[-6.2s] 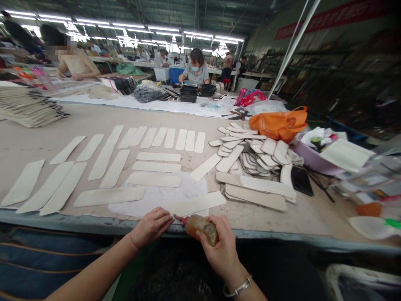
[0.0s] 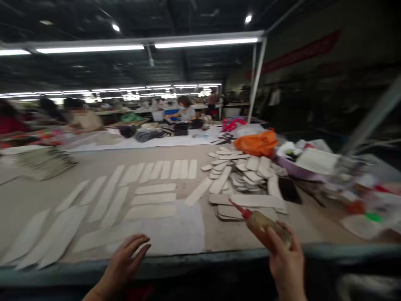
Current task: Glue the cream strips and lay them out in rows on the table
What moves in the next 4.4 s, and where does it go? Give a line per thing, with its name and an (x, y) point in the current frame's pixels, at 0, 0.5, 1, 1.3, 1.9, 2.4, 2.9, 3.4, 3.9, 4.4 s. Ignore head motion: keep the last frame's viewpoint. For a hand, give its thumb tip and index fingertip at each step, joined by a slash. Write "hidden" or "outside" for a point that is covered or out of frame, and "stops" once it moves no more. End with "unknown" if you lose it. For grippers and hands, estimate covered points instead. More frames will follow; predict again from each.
glue bottle with red nozzle: hidden (295, 233) (289, 233) (285, 233) (230, 236) (192, 241) (212, 240) (235, 241) (188, 243) (202, 241)
long cream strip: hidden (260, 201) (262, 200) (260, 200) (190, 230) stops
left hand: (148, 247)/(150, 241) (233, 201)/(233, 198) (241, 201)/(237, 202) (239, 196)/(237, 199) (170, 242)/(174, 240) (168, 247)/(173, 244) stops

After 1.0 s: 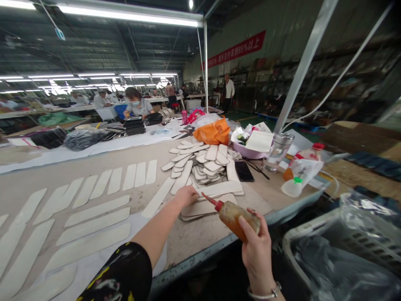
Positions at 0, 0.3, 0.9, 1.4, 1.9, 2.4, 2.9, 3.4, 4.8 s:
glue bottle with red nozzle: (237, 219) (234, 221) (183, 246) (135, 276) (163, 261) (188, 250) (128, 283) (147, 271) (174, 262)
long cream strip: (217, 190) (214, 191) (134, 260) (140, 254) (138, 260) (138, 260) (140, 254) (139, 256) (142, 255)
left hand: (199, 196)/(196, 198) (196, 192)/(195, 196) (108, 288)/(116, 281) (107, 295)/(116, 286) (109, 294)/(116, 287) (109, 293)/(117, 286) (107, 295)/(116, 287) (108, 295)/(117, 286) (111, 293)/(117, 287)
right hand: (242, 219)/(249, 212) (238, 219)/(246, 213) (185, 248)/(195, 232) (140, 280)/(141, 263) (167, 265)/(168, 251) (191, 254)/(194, 241) (135, 287)/(133, 270) (157, 272)/(158, 258) (178, 266)/(180, 252)

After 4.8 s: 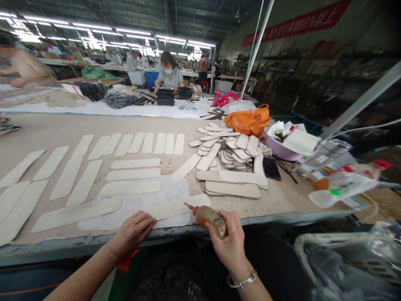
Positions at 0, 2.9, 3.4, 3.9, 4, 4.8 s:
glue bottle with red nozzle: (210, 219) hidden (224, 212) (259, 211) (272, 213) (287, 213)
long cream strip: (179, 207) outside hidden hidden hidden hidden
left hand: (151, 224)/(156, 222) outside unknown

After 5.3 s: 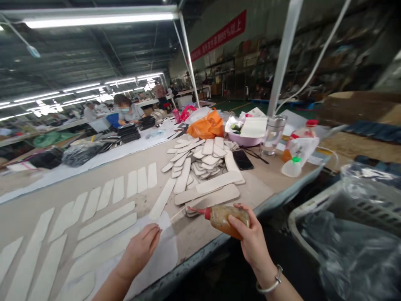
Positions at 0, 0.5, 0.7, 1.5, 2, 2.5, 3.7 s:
glue bottle with red nozzle: (227, 220) (160, 267) (150, 273) (190, 242) (160, 269) (148, 291) (188, 250)
long cream strip: (175, 217) (146, 255) (143, 256) (144, 263) (144, 260) (145, 261) (150, 259)
left hand: (159, 234)/(160, 230) (125, 297)/(132, 283) (125, 300)/(133, 285) (126, 299)/(133, 286) outside/(130, 298) outside/(131, 298) (127, 299)/(131, 296)
right hand: (232, 218)/(237, 207) (165, 268)/(165, 254) (155, 277)/(154, 262) (192, 244)/(194, 233) (164, 270)/(165, 257) (156, 292)/(152, 278) (190, 252)/(190, 241)

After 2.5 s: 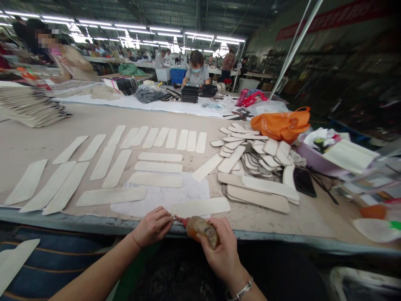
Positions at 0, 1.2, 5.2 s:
glue bottle with red nozzle: (200, 230) (239, 225) (274, 220)
long cream strip: (199, 207) (197, 208) (136, 266)
left hand: (171, 221)/(175, 222) (171, 221)/(175, 221) (105, 255)/(108, 250)
right hand: (205, 235)/(207, 224) (240, 228)/(244, 220) (286, 226)/(283, 219)

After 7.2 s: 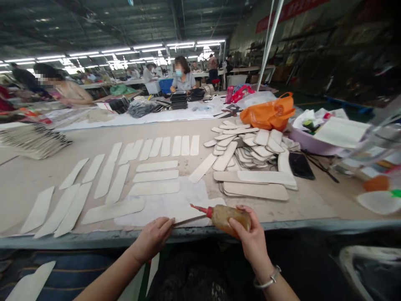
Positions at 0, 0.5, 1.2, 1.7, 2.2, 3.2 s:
glue bottle with red nozzle: (229, 220) (189, 226) (240, 218) (198, 224) (198, 231) (215, 227)
right hand: (233, 219)/(240, 209) (193, 231)/(193, 219) (241, 220)/(247, 213) (202, 227)/(204, 217) (202, 236)/(202, 225) (221, 231)/(223, 220)

